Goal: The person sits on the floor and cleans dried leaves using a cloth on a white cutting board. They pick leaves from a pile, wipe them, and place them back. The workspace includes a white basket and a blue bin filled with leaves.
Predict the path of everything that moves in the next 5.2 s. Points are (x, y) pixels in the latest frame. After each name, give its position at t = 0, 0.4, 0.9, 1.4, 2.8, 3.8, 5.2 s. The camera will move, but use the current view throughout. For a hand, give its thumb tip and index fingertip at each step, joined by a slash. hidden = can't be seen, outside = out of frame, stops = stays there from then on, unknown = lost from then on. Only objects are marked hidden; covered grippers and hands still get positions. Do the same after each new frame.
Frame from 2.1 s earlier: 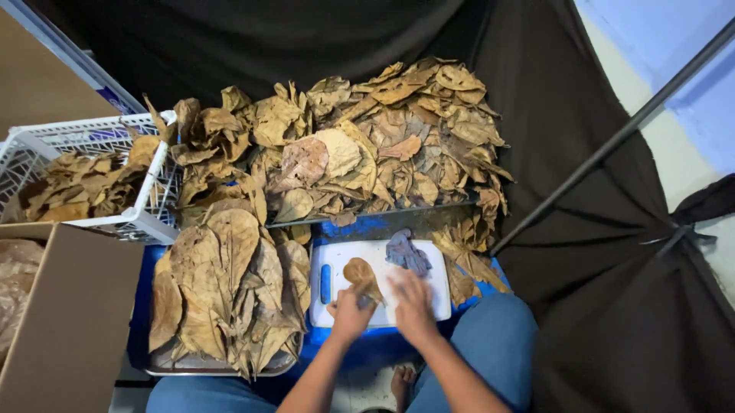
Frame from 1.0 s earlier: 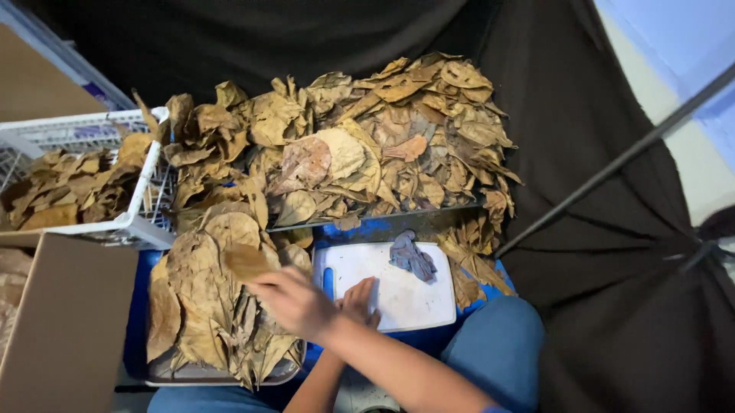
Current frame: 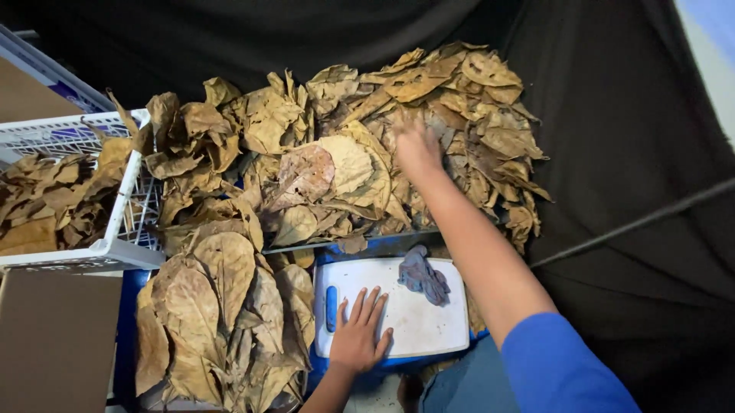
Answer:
long pointed dried leaf: hidden hidden hidden hidden (397, 285) (391, 309) (394, 308)
blue-gray cloth: (423, 275) (423, 275) (423, 275) (423, 275) (423, 275) (423, 275) (435, 265)
left hand: (392, 329)/(386, 293) (392, 329)/(385, 294) (392, 328)/(385, 293) (393, 329)/(386, 294) (371, 322)/(371, 292) (377, 311)/(380, 295) (387, 313)/(396, 283)
right hand: (412, 156)/(396, 131) (400, 139)/(405, 135) (440, 124)/(443, 123) (466, 59)/(460, 66) (414, 274)/(415, 263) (401, 313)/(409, 295) (435, 294)/(426, 262)

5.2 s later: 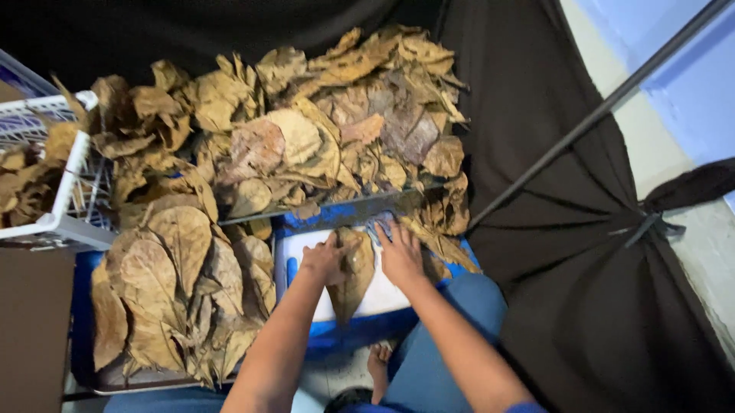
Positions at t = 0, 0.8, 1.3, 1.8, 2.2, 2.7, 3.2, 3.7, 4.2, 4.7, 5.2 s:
blue-gray cloth: (385, 228) (360, 292) (359, 287) (362, 270) (358, 237) (356, 229) (341, 297) (356, 269) (357, 224) (363, 234) (342, 284)
left hand: (344, 277)/(353, 251) (343, 280)/(359, 244) (342, 278)/(347, 242) (337, 284)/(342, 244) (347, 281)/(338, 238) (349, 281)/(341, 245) (340, 280)/(340, 244) (345, 281)/(337, 244) (349, 280)/(337, 243) (348, 280)/(343, 248) (344, 277)/(342, 248)
right hand: (387, 256)/(377, 228) (353, 319)/(345, 297) (341, 307)/(348, 278) (362, 284)/(354, 260) (353, 267)/(348, 231) (356, 238)/(351, 228) (348, 303)/(338, 286) (351, 282)/(351, 258) (350, 242)/(351, 222) (361, 244)/(352, 241) (353, 304)/(342, 279)

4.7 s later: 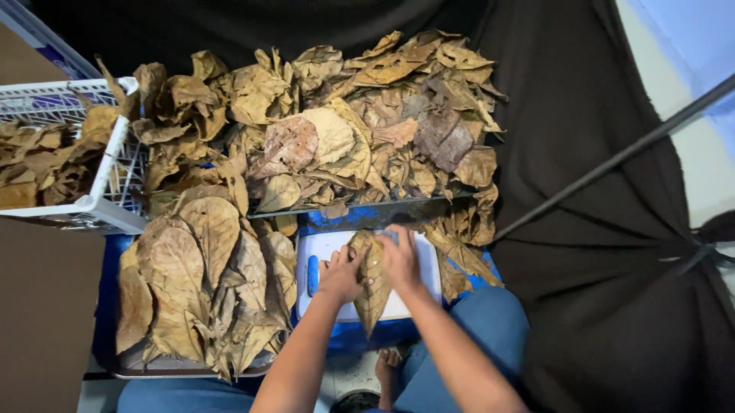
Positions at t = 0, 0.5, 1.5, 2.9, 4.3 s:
long pointed dried leaf: (370, 282) (374, 268) (368, 284) (372, 271) (371, 270)
blue-gray cloth: (392, 237) (366, 283) (380, 238) (375, 282) (370, 294)
right hand: (385, 246)/(376, 242) (373, 306)/(364, 280) (376, 253)/(375, 235) (375, 305)/(365, 289) (372, 310)/(359, 298)

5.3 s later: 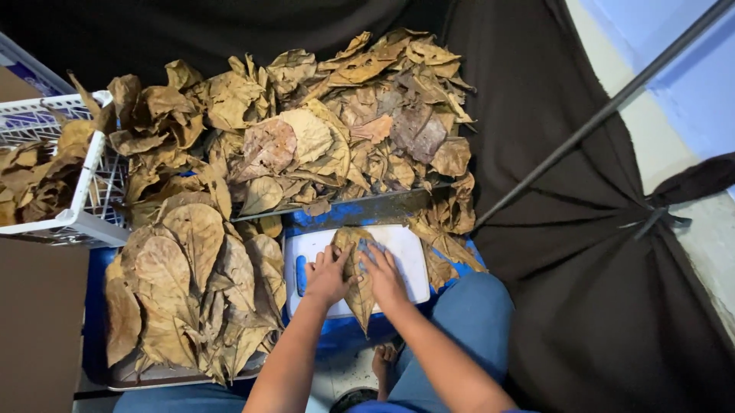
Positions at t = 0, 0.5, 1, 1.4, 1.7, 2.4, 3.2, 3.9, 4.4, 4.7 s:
long pointed dried leaf: (356, 278) (358, 274) (358, 271) (357, 263) (357, 261) (356, 279) (355, 277) (355, 263) (356, 280) (358, 273)
blue-gray cloth: (367, 252) (362, 228) (375, 224) (353, 292) (357, 280) (350, 236) (367, 250) (353, 272) (349, 235) (371, 214)
left hand: (358, 278)/(351, 247) (363, 294)/(349, 244) (364, 292)/(343, 251) (339, 290)/(340, 249) (350, 295)/(338, 250) (365, 293)/(335, 248) (363, 296)/(342, 251) (358, 297)/(334, 249) (365, 292)/(335, 248) (365, 293)/(336, 248)
right hand: (369, 270)/(360, 253) (367, 243)/(356, 231) (373, 241)/(366, 226) (357, 307)/(344, 293) (365, 291)/(353, 277) (360, 250)/(349, 237) (376, 262)/(368, 249) (359, 282)/(347, 270) (354, 247)/(348, 235) (363, 222)/(364, 212)

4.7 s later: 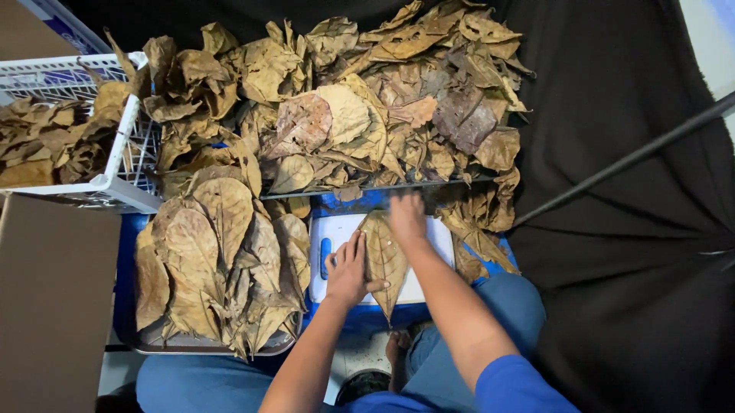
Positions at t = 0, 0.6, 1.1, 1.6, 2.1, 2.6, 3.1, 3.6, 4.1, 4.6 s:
blue-gray cloth: (400, 201) (379, 278) (386, 265) (399, 225) (428, 213) (381, 283) (400, 241) (405, 204) (377, 275) (374, 261)
left hand: (388, 284)/(361, 234) (373, 287)/(372, 243) (382, 292)/(367, 237) (388, 291)/(368, 238) (387, 290)/(368, 237) (371, 284)/(366, 237) (388, 290)/(366, 238) (388, 289)/(365, 237) (372, 288)/(358, 235) (381, 291)/(358, 236)
right hand: (391, 209)/(393, 198) (390, 288)/(380, 278) (393, 284)/(381, 267) (402, 240)/(394, 223) (427, 230)/(422, 213) (388, 302)/(379, 276) (403, 262)/(394, 240) (404, 217)/(397, 205) (387, 292)/(370, 280) (380, 284)/(367, 262)

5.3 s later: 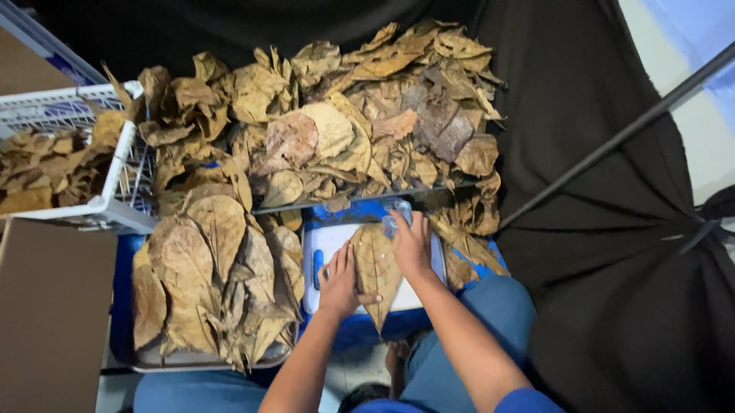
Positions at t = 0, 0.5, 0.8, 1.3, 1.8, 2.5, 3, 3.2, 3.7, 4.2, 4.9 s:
blue-gray cloth: (397, 217) (370, 287) (367, 277) (359, 235) (379, 221) (362, 289) (364, 243) (363, 229) (376, 219) (365, 290) (366, 239)
left hand: (382, 301)/(351, 245) (364, 295)/(349, 247) (364, 299)/(347, 247) (380, 301)/(345, 250) (374, 297)/(366, 274) (362, 311)/(354, 262) (375, 307)/(344, 256) (373, 307)/(354, 259) (373, 305)/(357, 261) (356, 308)/(352, 259) (374, 305)/(357, 259)
right hand: (396, 232)/(392, 214) (380, 299)/(362, 284) (373, 289)/(359, 276) (362, 249)/(351, 239) (379, 239)/(375, 222) (372, 302)/(359, 292) (369, 257)/(361, 241) (368, 242)/(365, 227) (379, 223)/(375, 210) (373, 305)/(362, 294) (373, 256)/(358, 236)

